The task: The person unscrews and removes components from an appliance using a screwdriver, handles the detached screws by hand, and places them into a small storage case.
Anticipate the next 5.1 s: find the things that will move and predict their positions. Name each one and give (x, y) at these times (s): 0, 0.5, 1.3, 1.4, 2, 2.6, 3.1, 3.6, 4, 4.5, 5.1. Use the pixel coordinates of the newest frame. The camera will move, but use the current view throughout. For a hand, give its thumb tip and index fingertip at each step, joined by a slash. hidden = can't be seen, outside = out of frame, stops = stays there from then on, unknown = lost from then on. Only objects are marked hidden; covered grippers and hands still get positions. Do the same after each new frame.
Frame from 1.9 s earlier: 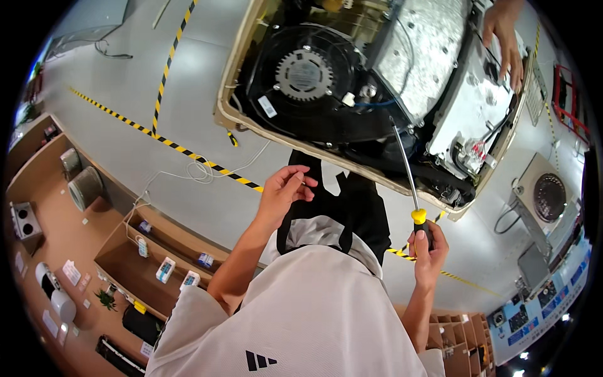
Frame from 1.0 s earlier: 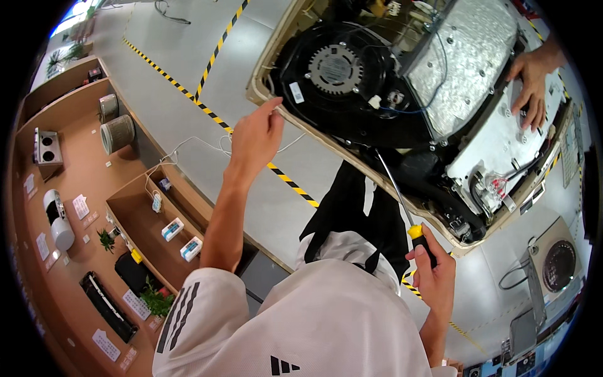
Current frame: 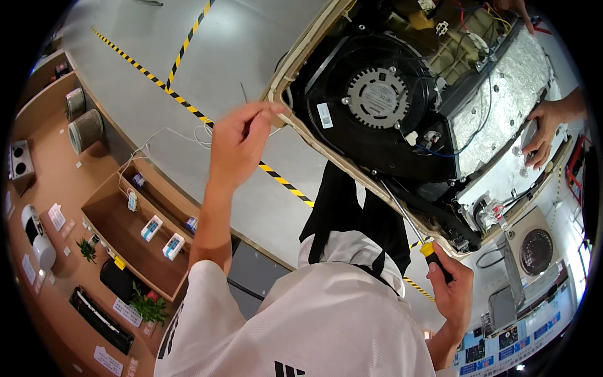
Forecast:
long screwdriver with yellow and black handle: (426, 246) (444, 259) (455, 296) (458, 297) (493, 291) (563, 232) hidden hidden hidden hidden hidden
left hand: (269, 118)/(281, 116) (316, 168)/(322, 167) (401, 250)/(412, 244) (413, 259)/(420, 252) (483, 265)/(483, 260) (549, 203)/(547, 198) (572, 168)/(570, 164) unknown
right hand: (434, 266)/(436, 245) (450, 280)/(454, 255) (456, 309)/(460, 296) (460, 308)/(464, 295) (492, 301)/(495, 289) (564, 243)/(563, 230) unknown

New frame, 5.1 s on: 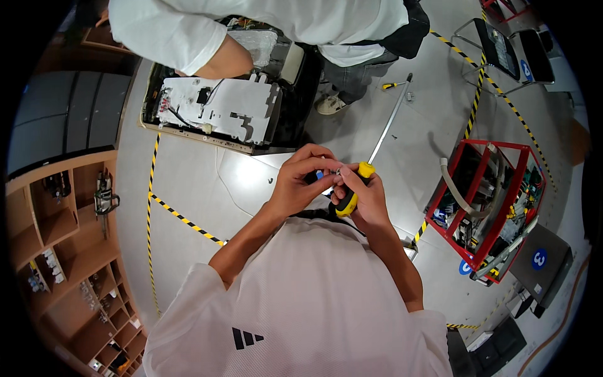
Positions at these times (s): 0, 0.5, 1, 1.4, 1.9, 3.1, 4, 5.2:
long screwdriver with yellow and black handle: (367, 168) (396, 183) (405, 192) (399, 180) (369, 139) (349, 126) (337, 132) (225, 169)
small silver screw: (337, 173) (338, 157) (359, 163) hidden hidden hidden hidden hidden
left hand: (335, 176)/(340, 166) (330, 155)/(337, 151) (350, 161)/(356, 158) (329, 145)/(342, 145) (311, 110)/(323, 104) (290, 120)/(298, 114) (284, 124)/(292, 118) (198, 200)/(204, 196)
right hand: (347, 169)/(339, 170) (378, 184)/(371, 185) (389, 196)/(385, 196) (385, 183)/(383, 184) (352, 147)/(355, 150) (334, 138)/(337, 138) (324, 144)/(328, 142) (219, 180)/(226, 179)

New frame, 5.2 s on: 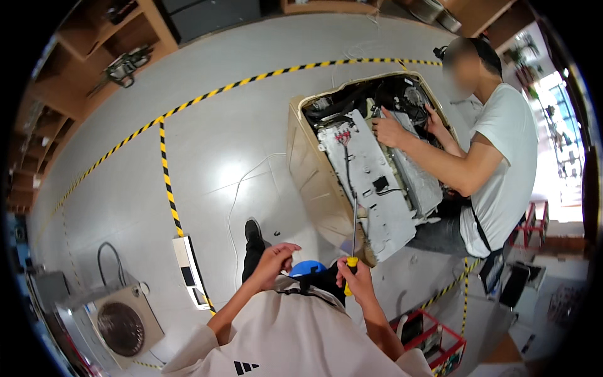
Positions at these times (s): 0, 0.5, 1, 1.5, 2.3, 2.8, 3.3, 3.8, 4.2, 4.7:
long screwdriver with yellow and black handle: (352, 260) (289, 216) (291, 132) (299, 129) (303, 138) (357, 89) (376, 80) (380, 79) (374, 70) (394, 62)
left hand: (291, 250)/(299, 252) (214, 172)/(221, 176) (243, 100)/(244, 109) (338, 79)/(328, 85) (372, 87)/(366, 80) (371, 91)/(360, 86) (369, 90)/(361, 91) (369, 90)/(360, 93) (338, 80)/(333, 82) (344, 68)/(337, 67)
right hand: (341, 264)/(339, 264) (274, 214)/(274, 218) (279, 128)/(280, 132) (291, 117)/(290, 123) (302, 125)/(300, 131) (346, 84)/(362, 92) (373, 78)/(379, 83) (376, 74)/(382, 85) (368, 65)/(378, 76) (389, 54)/(395, 65)

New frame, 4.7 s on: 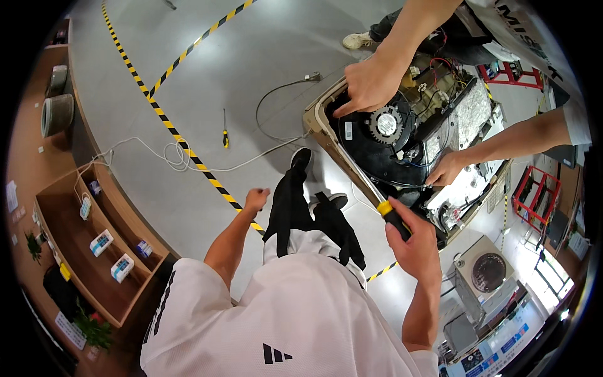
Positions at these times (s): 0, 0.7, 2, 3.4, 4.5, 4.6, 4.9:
long screwdriver with yellow and black handle: (383, 206) (377, 179) (359, 151) (379, 226) (411, 198) (411, 199) (408, 208)
left hand: (269, 190)/(269, 197) (311, 164)/(310, 167) (328, 155)/(328, 151) (301, 142)/(313, 145) (329, 141)/(322, 162) stops
right hand: (391, 230)/(392, 206) (384, 214)/(387, 190) (366, 184)/(368, 161) (388, 261)/(396, 242) (415, 215)/(421, 206) (417, 215)/(422, 207) (420, 224)/(424, 216)

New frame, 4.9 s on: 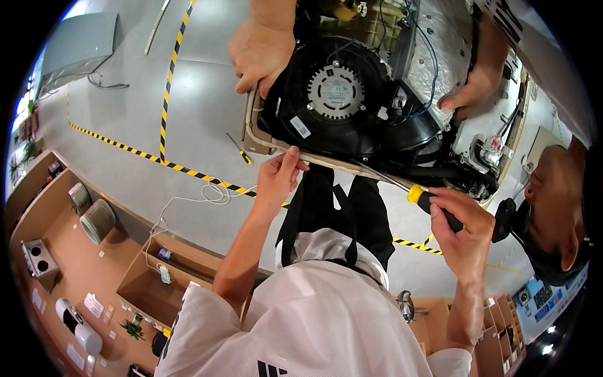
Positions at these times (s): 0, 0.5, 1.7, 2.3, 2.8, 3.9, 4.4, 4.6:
long screwdriver with yellow and black handle: (414, 193) (423, 195) (451, 207) (467, 193) (441, 224) (394, 233) (366, 234) (359, 233)
small silver screw: hidden hidden hidden hidden (326, 142) (298, 135) hidden hidden
left hand: (294, 147)/(304, 170) (297, 152)/(296, 175) (299, 173)/(303, 171) (334, 159)/(333, 154) (325, 149)/(323, 142) (299, 141)/(297, 137) (292, 151)/(291, 149) (292, 158)/(289, 154)
right hand: (437, 209)/(438, 198) (449, 207)/(446, 199) (476, 216)/(478, 210) (483, 214)/(476, 199) (457, 241)/(453, 233) (419, 239)/(402, 233) (383, 248)/(377, 233) (372, 249)/(364, 234)

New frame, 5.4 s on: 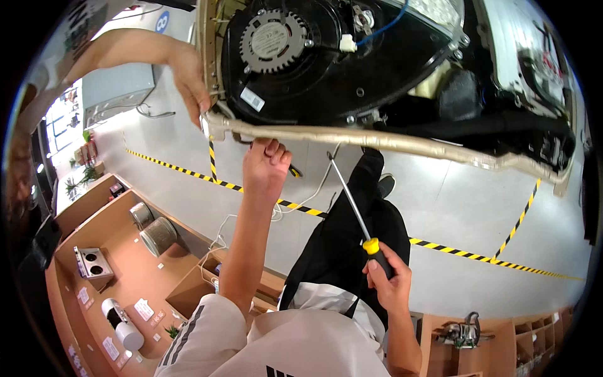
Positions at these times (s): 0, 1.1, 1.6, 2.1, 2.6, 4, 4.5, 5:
long screwdriver with yellow and black handle: (370, 243) (353, 223) (336, 226) (350, 237) (344, 259) (327, 213) stops
left hand: (268, 137)/(266, 145) (277, 124)/(284, 119) (281, 125)/(287, 118) (279, 120)/(285, 119) (278, 119)/(285, 118) (324, 152)/(327, 153) (329, 158)/(334, 162) (333, 157)/(341, 164)
right hand: (371, 263)/(374, 245) (348, 242)/(357, 222) (327, 243)/(339, 225) (340, 258)/(359, 237) (343, 273)/(356, 256) (325, 231)/(334, 208) (333, 228)/(328, 211) (343, 232)/(335, 206)

